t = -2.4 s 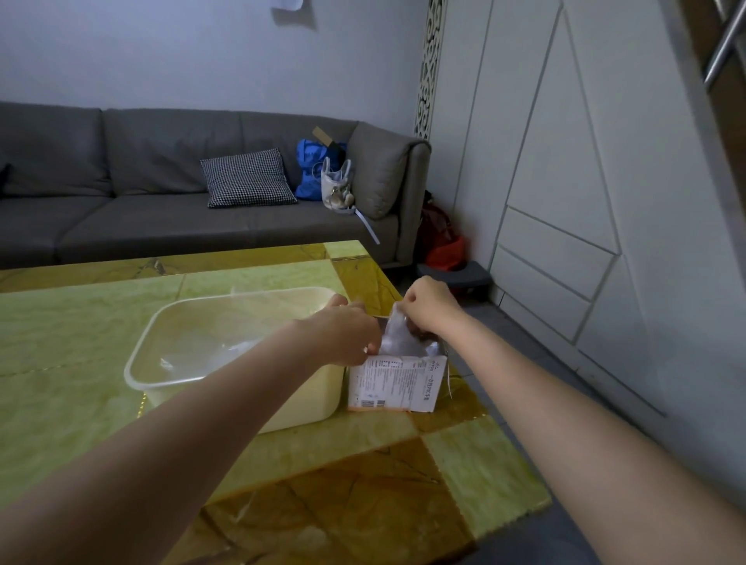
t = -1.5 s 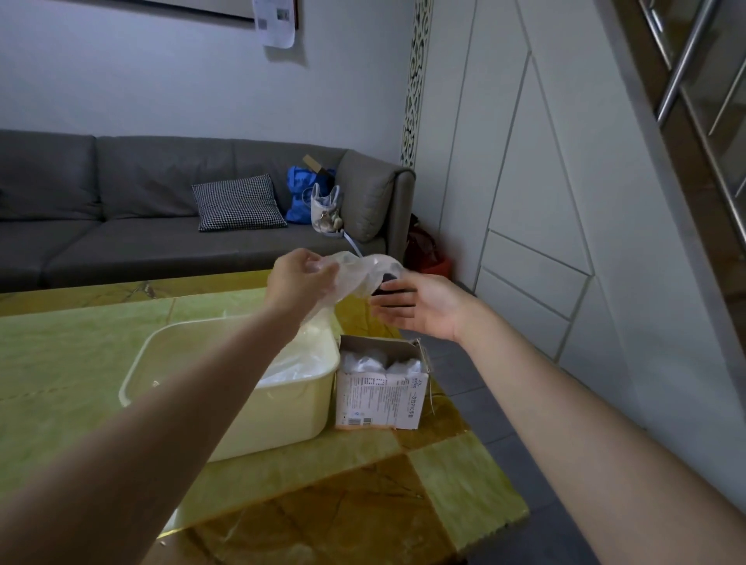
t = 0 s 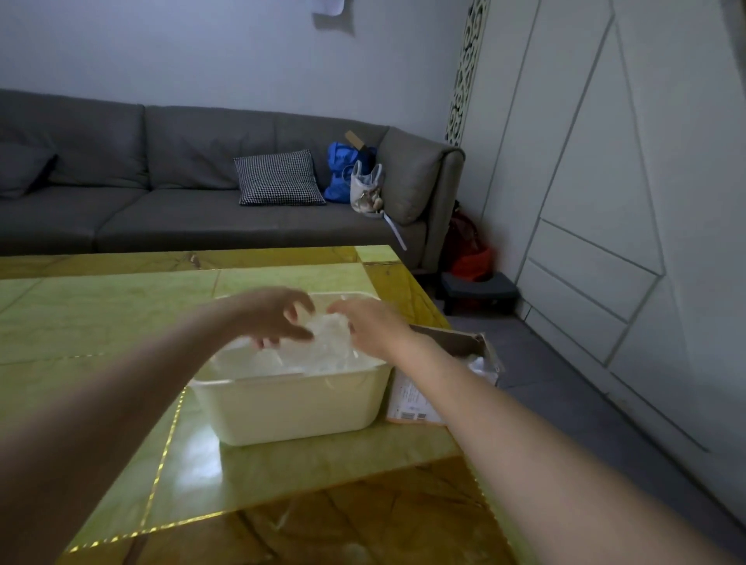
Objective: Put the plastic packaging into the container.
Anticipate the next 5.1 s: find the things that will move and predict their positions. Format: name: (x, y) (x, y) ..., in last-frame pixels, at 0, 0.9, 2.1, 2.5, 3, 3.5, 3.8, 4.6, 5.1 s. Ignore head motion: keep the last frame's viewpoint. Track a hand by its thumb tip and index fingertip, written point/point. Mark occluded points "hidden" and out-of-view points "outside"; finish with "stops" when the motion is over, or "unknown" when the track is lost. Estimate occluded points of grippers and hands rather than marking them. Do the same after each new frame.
clear plastic glove: hidden hidden (438, 307) (436, 292) (393, 270) (344, 247) (315, 314) (315, 354) hidden
left hand: (307, 332)/(310, 302) (427, 344)/(433, 340) (427, 283)/(426, 291) (431, 235)/(429, 286) (358, 244)/(361, 257) (335, 256)/(336, 264) (254, 286)/(239, 278) (302, 365)/(305, 327) (413, 348)/(417, 344)
right hand: (356, 320)/(328, 303) (418, 350)/(439, 359) (476, 256)/(471, 269) (435, 272)/(435, 265) (414, 296)/(436, 247) (367, 196)/(345, 192) (385, 294)/(376, 293) (353, 360)/(344, 342) (423, 361)/(435, 355)

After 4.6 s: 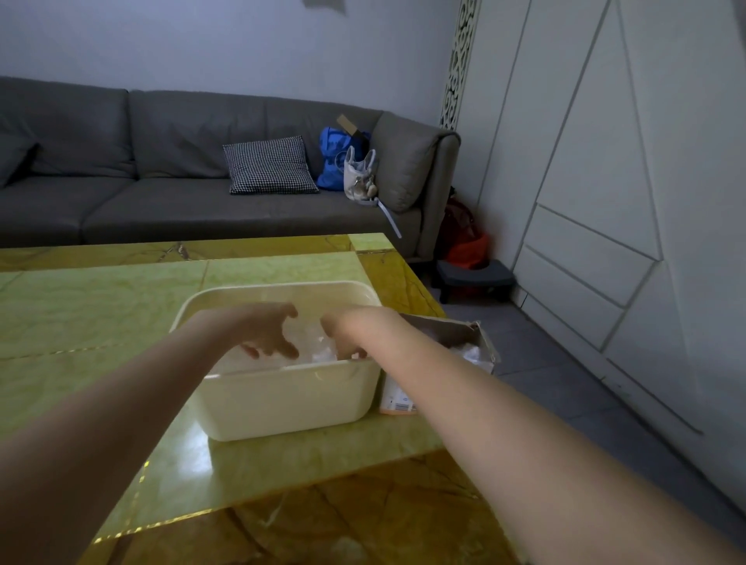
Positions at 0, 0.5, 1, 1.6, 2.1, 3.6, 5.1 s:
clear plastic glove: hidden hidden (429, 339) (427, 247) (427, 270) (317, 332) hidden
left hand: (292, 357)/(295, 318) (405, 338)/(410, 334) (409, 351)/(410, 343) (393, 259)/(390, 243) (394, 188)/(423, 239) (303, 364)/(317, 306) (417, 363)/(433, 346)
right hand: (344, 351)/(335, 333) (416, 352)/(428, 345) (436, 305)/(439, 327) (454, 206)/(458, 210) (433, 221)/(444, 222) (350, 295)/(339, 260) (428, 324)/(433, 331)

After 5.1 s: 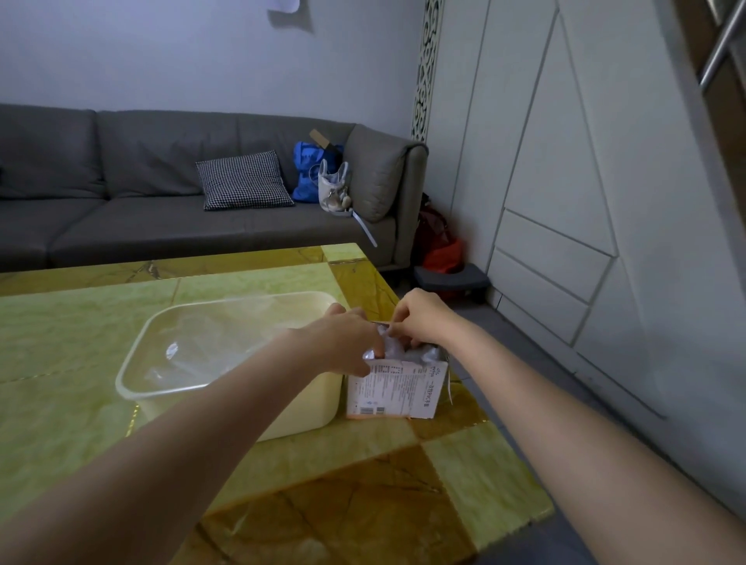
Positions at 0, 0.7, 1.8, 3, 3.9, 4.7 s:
clear plastic glove: (394, 346) (350, 223) (266, 335) hidden hidden hidden
clear plastic glove: hidden hidden hidden hidden (400, 306) (361, 258)
left hand: (376, 365)/(393, 348) (358, 232)/(335, 199) (270, 321)/(274, 282) (351, 331)/(359, 327) (372, 346)/(375, 340) (342, 249)/(337, 261)
right hand: (387, 328)/(393, 334) (378, 208)/(378, 211) (321, 313)/(308, 312) (374, 353)/(387, 348) (421, 257)/(411, 266) (388, 230)/(384, 250)

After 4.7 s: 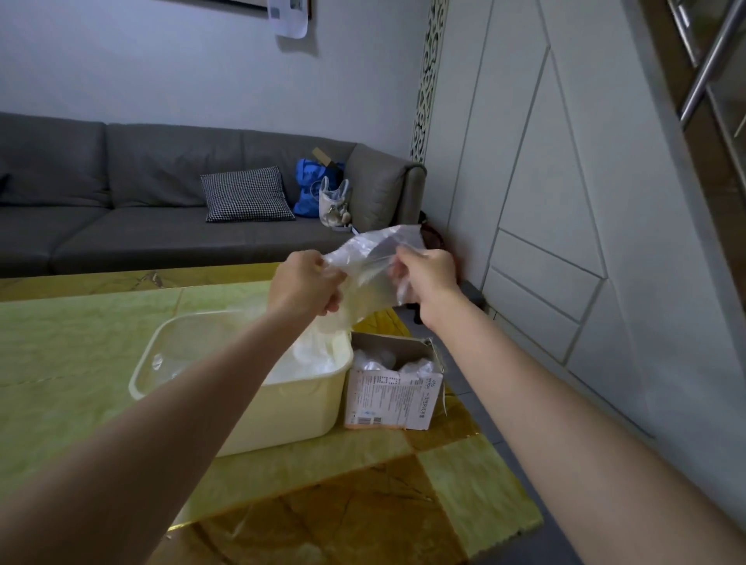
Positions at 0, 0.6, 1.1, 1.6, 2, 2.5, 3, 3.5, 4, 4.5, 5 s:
clear plastic glove: (365, 274) (272, 337) (279, 360) hidden hidden hidden hidden hidden hidden hidden hidden
clear plastic glove: hidden hidden hidden hidden (389, 352) (406, 317) (377, 291) (311, 274) (281, 353) (263, 357) (267, 371)
left hand: (347, 265)/(342, 276) (265, 313)/(259, 297) (265, 374)/(266, 357) (373, 346)/(372, 344) (371, 361)/(370, 356) (371, 363)/(368, 357) (367, 261)/(371, 264) (245, 266)/(252, 280) (265, 381)/(273, 332) (230, 390)/(246, 331) (274, 351)/(308, 312)
right hand: (390, 249)/(386, 267) (331, 312)/(317, 295) (308, 356)/(308, 366) (374, 366)/(384, 363) (401, 326)/(407, 344) (425, 273)/(420, 285) (391, 265)/(391, 269) (377, 259)/(368, 266) (326, 327)/(313, 307) (316, 369)/(306, 341) (306, 366)/(282, 346)

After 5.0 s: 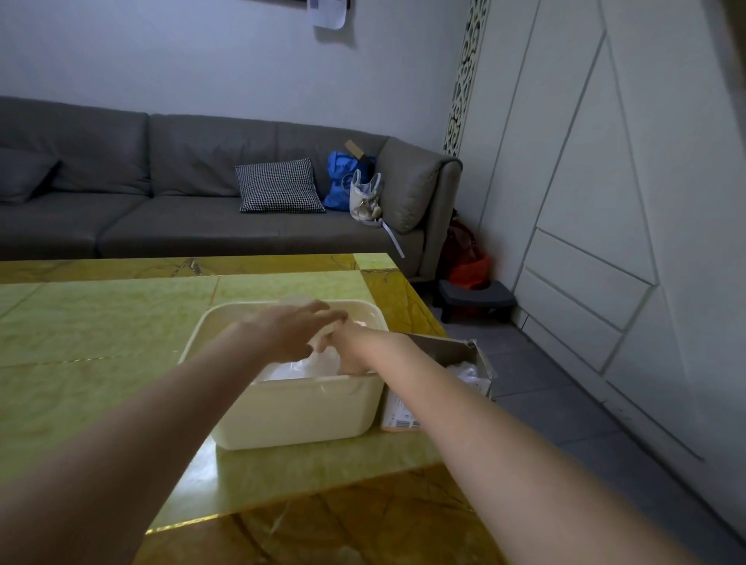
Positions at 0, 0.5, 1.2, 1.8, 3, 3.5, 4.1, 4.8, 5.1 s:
clear plastic glove: hidden hidden hidden (427, 358) (385, 274) (306, 332) (308, 357) hidden hidden
left hand: (314, 345)/(348, 307) (267, 360)/(265, 331) (406, 361)/(410, 357) (410, 376)/(406, 370) (333, 239)/(336, 258) (308, 307)/(309, 293) (282, 352)/(282, 325) (410, 370)/(408, 365) (409, 373)/(409, 360)
right hand: (344, 362)/(319, 340) (343, 360)/(332, 360) (410, 370)/(422, 365) (407, 342)/(431, 353) (444, 272)/(447, 264) (367, 309)/(357, 278) (346, 355)/(340, 341) (418, 363)/(418, 367) (414, 364)/(427, 368)

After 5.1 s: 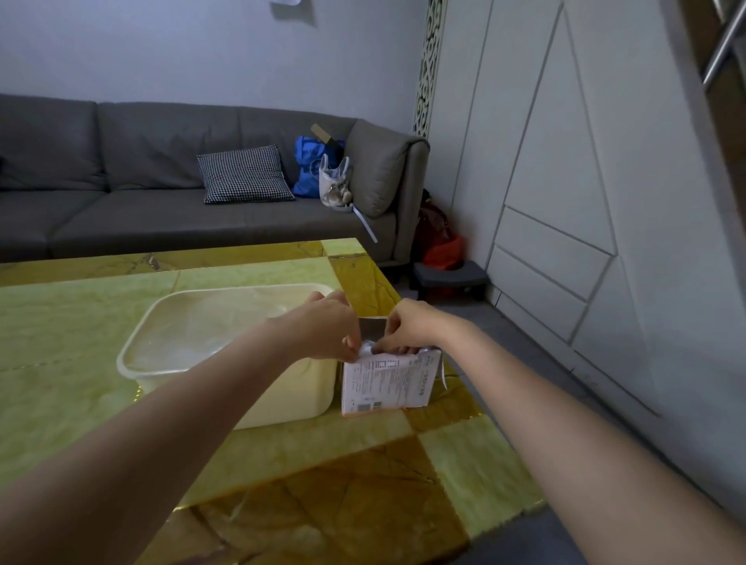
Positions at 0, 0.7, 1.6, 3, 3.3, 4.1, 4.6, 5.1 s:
clear plastic glove: hidden (387, 331) (280, 273) (255, 329) (272, 335) hidden hidden hidden
clear plastic glove: hidden hidden hidden hidden hidden (383, 339) (381, 331) (361, 277)
left hand: (364, 354)/(366, 342) (361, 353)/(362, 346) (221, 258)/(224, 270) (212, 364)/(230, 351) (293, 290)/(302, 292) (364, 349)/(374, 335) (364, 349)/(381, 330) (366, 271)/(369, 273)
right hand: (371, 345)/(385, 348) (377, 306)/(394, 320) (337, 217)/(338, 232) (297, 343)/(283, 323) (352, 301)/(359, 307) (359, 316)/(386, 321) (372, 318)/(375, 318) (351, 207)/(348, 204)

